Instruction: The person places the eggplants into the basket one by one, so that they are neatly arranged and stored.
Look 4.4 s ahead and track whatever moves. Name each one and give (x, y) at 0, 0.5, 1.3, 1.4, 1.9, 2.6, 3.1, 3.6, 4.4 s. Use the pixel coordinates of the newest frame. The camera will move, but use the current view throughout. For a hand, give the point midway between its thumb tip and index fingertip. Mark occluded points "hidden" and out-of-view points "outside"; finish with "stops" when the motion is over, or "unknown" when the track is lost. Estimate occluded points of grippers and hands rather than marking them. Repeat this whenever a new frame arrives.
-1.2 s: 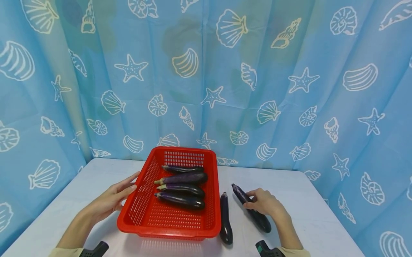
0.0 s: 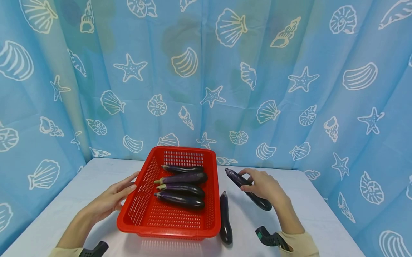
dark purple eggplant: (248, 190) (239, 183) (211, 176) (207, 176) (196, 176) (184, 178) (171, 221) stops
right hand: (241, 179) (233, 174) (209, 172) (206, 172) (195, 172) (184, 174) (181, 179) (185, 178) (197, 171)

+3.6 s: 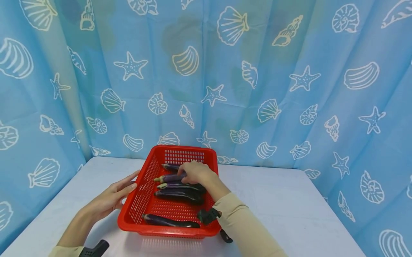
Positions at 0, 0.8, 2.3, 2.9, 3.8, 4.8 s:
dark purple eggplant: (226, 236) (226, 236) (226, 236) (226, 236) (230, 221) (240, 221)
right hand: (185, 177) (198, 170) (225, 184) (228, 195) (228, 207) (236, 208)

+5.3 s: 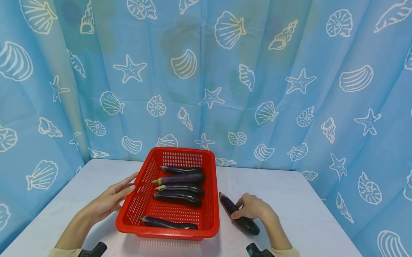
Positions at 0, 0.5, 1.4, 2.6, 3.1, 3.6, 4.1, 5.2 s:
dark purple eggplant: (239, 215) (247, 211) (249, 202) (232, 179) (223, 175) (214, 175) (204, 174) (182, 176)
right hand: (237, 210) (244, 205) (248, 198) (234, 178) (225, 174) (217, 175) (208, 174) (188, 174)

